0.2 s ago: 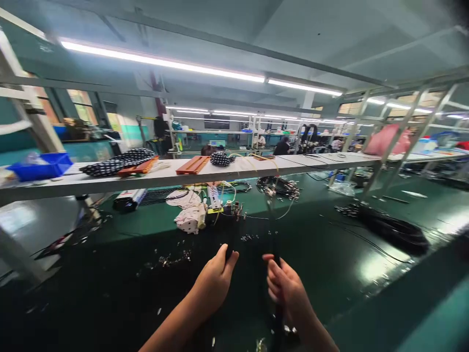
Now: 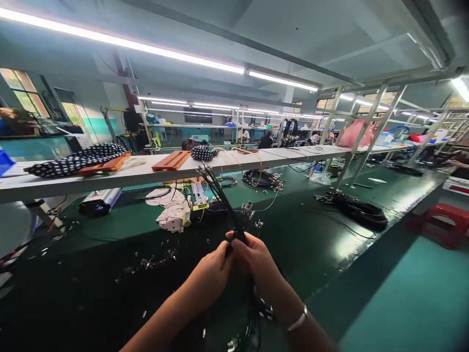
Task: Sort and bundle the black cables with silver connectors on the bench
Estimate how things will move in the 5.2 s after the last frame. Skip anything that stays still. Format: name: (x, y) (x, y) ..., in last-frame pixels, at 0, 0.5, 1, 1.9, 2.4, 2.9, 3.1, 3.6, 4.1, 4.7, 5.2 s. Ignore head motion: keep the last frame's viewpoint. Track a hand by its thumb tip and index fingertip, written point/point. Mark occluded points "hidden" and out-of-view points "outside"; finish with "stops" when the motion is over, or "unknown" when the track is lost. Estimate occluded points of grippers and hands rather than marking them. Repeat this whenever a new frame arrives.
bunch of black cables with silver connectors: (248, 269) (260, 281) (278, 248) (296, 122) (283, 139) (269, 224) (274, 252) (284, 259) (285, 259) (288, 261) (291, 262)
left hand: (234, 251)/(236, 250) (207, 290)/(215, 290) (203, 236)/(206, 240) (245, 217)/(242, 213) (220, 217)/(217, 209) (203, 236)/(205, 235) (225, 250)/(230, 248) (242, 251)/(248, 250) (243, 251)/(248, 250) stops
right hand: (235, 239)/(233, 241) (255, 223)/(252, 230) (333, 218)/(331, 216) (339, 54)/(324, 52) (331, 61)/(325, 64) (333, 181)/(329, 181) (326, 225)/(323, 226) (316, 254)/(315, 259) (310, 259)/(311, 264) (316, 255)/(314, 258) (314, 254)/(312, 257)

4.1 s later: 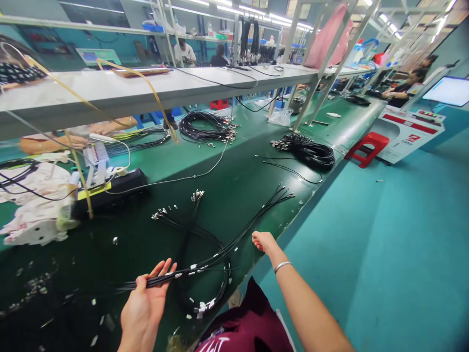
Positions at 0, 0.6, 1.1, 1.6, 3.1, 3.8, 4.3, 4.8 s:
bunch of black cables with silver connectors: (216, 257) (219, 259) (224, 258) (224, 259) (227, 262) (225, 266) (235, 245) (256, 218)
left hand: (142, 276)/(148, 277) (143, 280)/(150, 280) (145, 280)/(152, 280) (147, 281)/(152, 280) (146, 290)/(148, 293) (160, 283)/(160, 283) (214, 264)/(208, 260) (267, 205)/(268, 205)

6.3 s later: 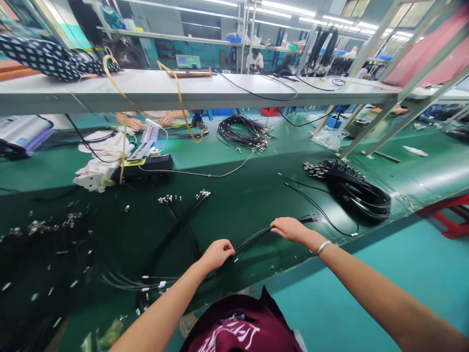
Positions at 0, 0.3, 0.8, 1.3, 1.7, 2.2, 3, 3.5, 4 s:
bunch of black cables with silver connectors: (233, 252) (233, 252) (227, 255) (233, 250) (233, 249) (232, 252) (218, 263) (226, 264) (211, 276)
left hand: (233, 251)/(232, 254) (233, 254)/(232, 252) (225, 269)/(225, 271) (236, 249)/(237, 251) (234, 249)/(234, 254) (229, 255)/(230, 258) (201, 278)/(204, 278) (104, 300)/(105, 296) (115, 267)/(116, 275)
right hand: (271, 230)/(272, 229) (272, 230)/(273, 229) (273, 230)/(274, 229) (273, 230)/(274, 230) (271, 230)/(271, 230) (272, 233)/(271, 234) (272, 233)/(272, 233) (272, 229)/(270, 222) (234, 248)/(250, 253)

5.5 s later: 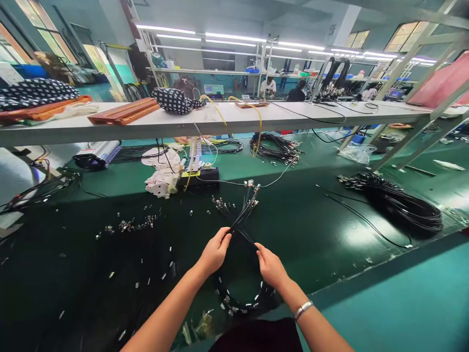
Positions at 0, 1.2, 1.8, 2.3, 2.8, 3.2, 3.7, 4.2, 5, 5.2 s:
bunch of black cables with silver connectors: (242, 298) (253, 264) (242, 274) stops
bunch of black cables with silver connectors: hidden hidden hidden hidden hidden hidden (86, 337) (119, 342) (102, 343) (89, 344)
left hand: (230, 234)/(232, 231) (239, 242)/(239, 231) (81, 345)/(90, 333) (92, 312)/(88, 315) outside outside (83, 344)/(88, 343) (122, 351)/(117, 347) (92, 350)/outside outside
right hand: (258, 252)/(254, 244) (259, 265)/(256, 256) (174, 293)/(177, 302) (149, 295)/(152, 301) outside (154, 319)/(152, 331) (135, 335)/(130, 346) (142, 331)/(136, 336) (107, 335)/(116, 334) (105, 328)/(111, 334)

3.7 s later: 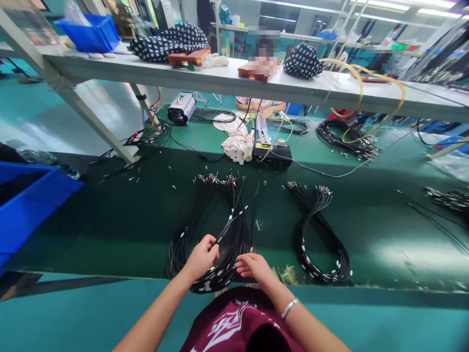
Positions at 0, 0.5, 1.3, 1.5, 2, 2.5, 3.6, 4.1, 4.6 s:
bunch of black cables with silver connectors: (216, 242) (227, 255) (224, 250) (218, 248) (225, 238) (243, 241) (272, 223) (263, 225) (244, 219)
left hand: (217, 246)/(217, 247) (231, 261)/(225, 257) (225, 252)/(221, 258) (219, 257)/(218, 260) (211, 279)/(217, 269) (226, 252)/(227, 237) (283, 196)/(279, 191) (275, 191)/(276, 192) (252, 179)/(251, 176)
right hand: (241, 254)/(238, 260) (243, 254)/(239, 255) (226, 247)/(227, 248) (227, 242)/(226, 247) (223, 201)/(222, 200) (247, 213)/(243, 208) (315, 179)/(305, 178) (284, 209)/(278, 210) (274, 206)/(272, 206)

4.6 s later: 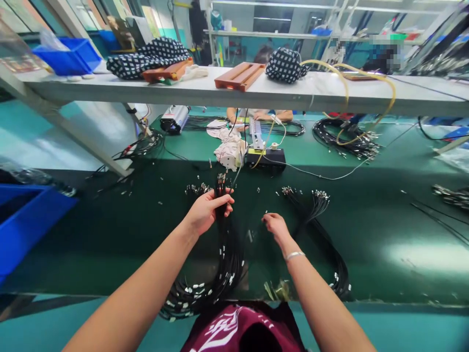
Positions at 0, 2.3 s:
bunch of black cables with silver connectors: (224, 240) (253, 245)
left hand: (232, 196)/(233, 191) (151, 312)/(179, 317)
right hand: (266, 216)/(265, 216) (286, 151)/(286, 160)

